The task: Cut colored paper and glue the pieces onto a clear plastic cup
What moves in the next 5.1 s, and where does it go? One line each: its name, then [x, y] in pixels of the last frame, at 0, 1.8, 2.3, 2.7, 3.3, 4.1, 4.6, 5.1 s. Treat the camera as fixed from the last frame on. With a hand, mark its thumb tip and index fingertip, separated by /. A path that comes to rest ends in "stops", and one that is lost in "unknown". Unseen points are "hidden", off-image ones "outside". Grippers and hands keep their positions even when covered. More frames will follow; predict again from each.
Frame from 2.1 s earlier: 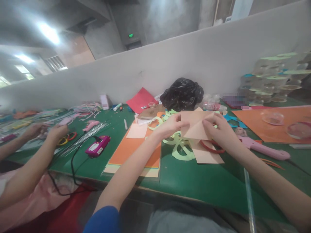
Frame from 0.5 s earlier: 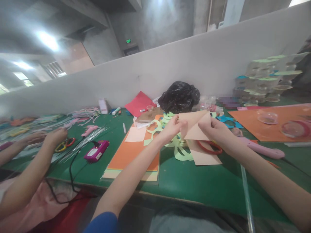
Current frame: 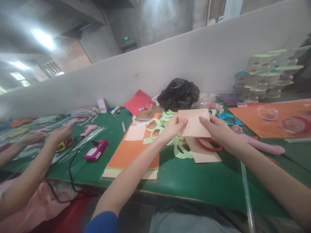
peach paper square: [194, 123] [133, 126] [126, 133] [129, 132] [133, 132] [133, 130] [138, 133] [140, 135]
left hand: [189, 119]/[189, 116] [127, 127]/[127, 127] [119, 133]/[118, 130] [123, 132]/[122, 131] [127, 134]/[127, 130] [127, 134]/[126, 130] [137, 135]/[129, 131] [137, 140]/[135, 128]
right hand: [198, 118]/[195, 119] [199, 117]/[201, 123] [200, 118]/[203, 124] [200, 118]/[202, 124] [200, 119]/[201, 125] [200, 119]/[201, 125] [200, 120]/[199, 125] [199, 121]/[200, 128]

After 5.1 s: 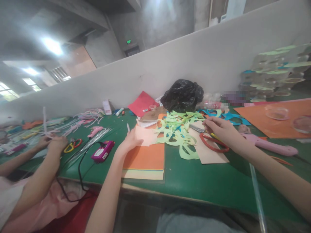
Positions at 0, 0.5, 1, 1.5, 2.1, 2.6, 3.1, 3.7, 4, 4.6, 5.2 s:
peach paper square: [145, 135] [142, 134] [154, 129] [187, 128] [185, 133] [186, 135] [187, 138] [180, 130] [175, 126] [148, 130] [140, 136]
peach paper square: hidden [147, 138] [154, 129] [186, 129] [185, 133] [186, 135] [187, 138] [180, 130] [175, 126] [148, 130] [141, 138]
left hand: [142, 141]/[140, 128] [138, 137]/[134, 126] [152, 134]/[148, 126] [182, 132]/[180, 131] [183, 136]/[178, 129] [181, 133]/[177, 131] [185, 139]/[182, 133] [179, 131]/[176, 127] [174, 128]/[170, 121] [147, 128]/[146, 120] [136, 137]/[136, 129]
right hand: [205, 121]/[206, 128] [204, 122]/[205, 129] [189, 131]/[188, 125] [188, 130]/[192, 126] [192, 134]/[193, 126] [191, 133]/[192, 125] [193, 137]/[191, 131] [188, 135]/[193, 141] [189, 133]/[195, 140] [185, 146]/[189, 148] [186, 145]/[189, 149]

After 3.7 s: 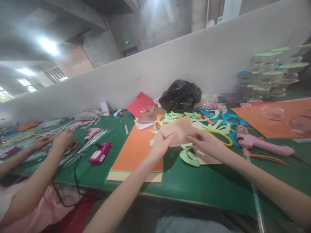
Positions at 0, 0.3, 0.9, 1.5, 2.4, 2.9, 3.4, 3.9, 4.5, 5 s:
peach paper square: [178, 131] [173, 128] [146, 131] [138, 138] stops
peach paper square: [178, 131] [173, 128] [146, 131] [139, 140] [138, 140] hidden hidden hidden hidden hidden
light green paper scraps: [182, 118] [182, 118] [182, 118] [182, 118] [179, 126] [176, 125] [176, 126] [175, 124] [180, 121] [180, 121]
left hand: [177, 132]/[174, 128] [172, 129]/[169, 122] [145, 130]/[144, 121] [134, 138]/[134, 131] [162, 139]/[168, 141] [169, 114]/[175, 114] [173, 117]/[173, 118] [169, 118]/[170, 111] [209, 166]/[203, 153] [202, 153]/[198, 148]
right hand: [186, 137]/[191, 142] [188, 134]/[194, 142] [183, 148]/[188, 149] [184, 147]/[188, 150] [185, 155]/[182, 153] [179, 122]/[174, 124] [180, 117]/[180, 117] [185, 111]/[187, 109] [203, 119]/[207, 120] [201, 128]/[203, 131]

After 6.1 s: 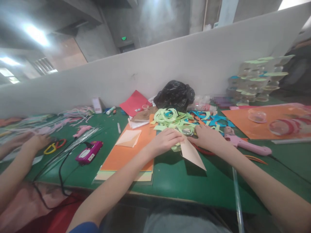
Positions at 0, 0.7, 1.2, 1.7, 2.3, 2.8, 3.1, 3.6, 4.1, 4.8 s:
long peach paper sheet: [191, 153] [176, 138] [175, 129] [174, 129] [160, 121] [157, 118] [154, 119] [160, 122] [161, 118] [164, 118]
red-handled scissors: [203, 148] [203, 146] [193, 147] stops
left hand: [178, 140]/[184, 141] [168, 130]/[170, 126] [163, 126]/[167, 123] [165, 118]/[168, 118] [157, 118]/[159, 113] [154, 118]/[157, 114] [152, 117]/[154, 114] [157, 119]/[160, 119] unknown
right hand: [188, 136]/[196, 135] [194, 132]/[196, 127] [184, 133]/[179, 131] [190, 133]/[178, 128] [174, 140]/[169, 138] [175, 138]/[176, 144] [176, 138]/[174, 140] [181, 134]/[176, 126] [182, 130]/[181, 134] [180, 129]/[184, 126]

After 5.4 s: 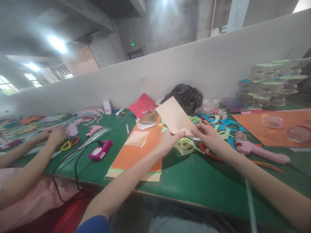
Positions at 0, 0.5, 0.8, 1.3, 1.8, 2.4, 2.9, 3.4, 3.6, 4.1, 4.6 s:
long peach paper sheet: [176, 117] [177, 117] [179, 117] [173, 114] [191, 122] [184, 121] [184, 121] [181, 119] [182, 118] [183, 123] [184, 117]
left hand: [185, 131]/[186, 127] [184, 129]/[184, 129] [184, 129]/[182, 133] [181, 126]/[179, 130] [189, 132]/[190, 133] [188, 132]/[189, 134] [189, 132]/[187, 137] [182, 127]/[179, 132] [177, 124]/[174, 129] [179, 122]/[176, 125] [175, 125]/[172, 126]
right hand: [189, 129]/[190, 131] [190, 130]/[191, 131] [191, 128]/[192, 129] [196, 122]/[195, 126] [185, 132]/[184, 133] [185, 132]/[185, 130] [186, 132]/[187, 137] [200, 122]/[203, 127] [197, 123]/[197, 128] [183, 139]/[184, 144] [205, 139]/[208, 141]

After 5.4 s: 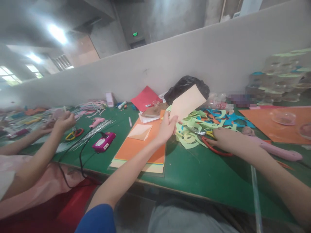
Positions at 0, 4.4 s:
red-handled scissors: [212, 143] [205, 134]
right hand: [206, 137]/[216, 141] [194, 133]/[200, 135]

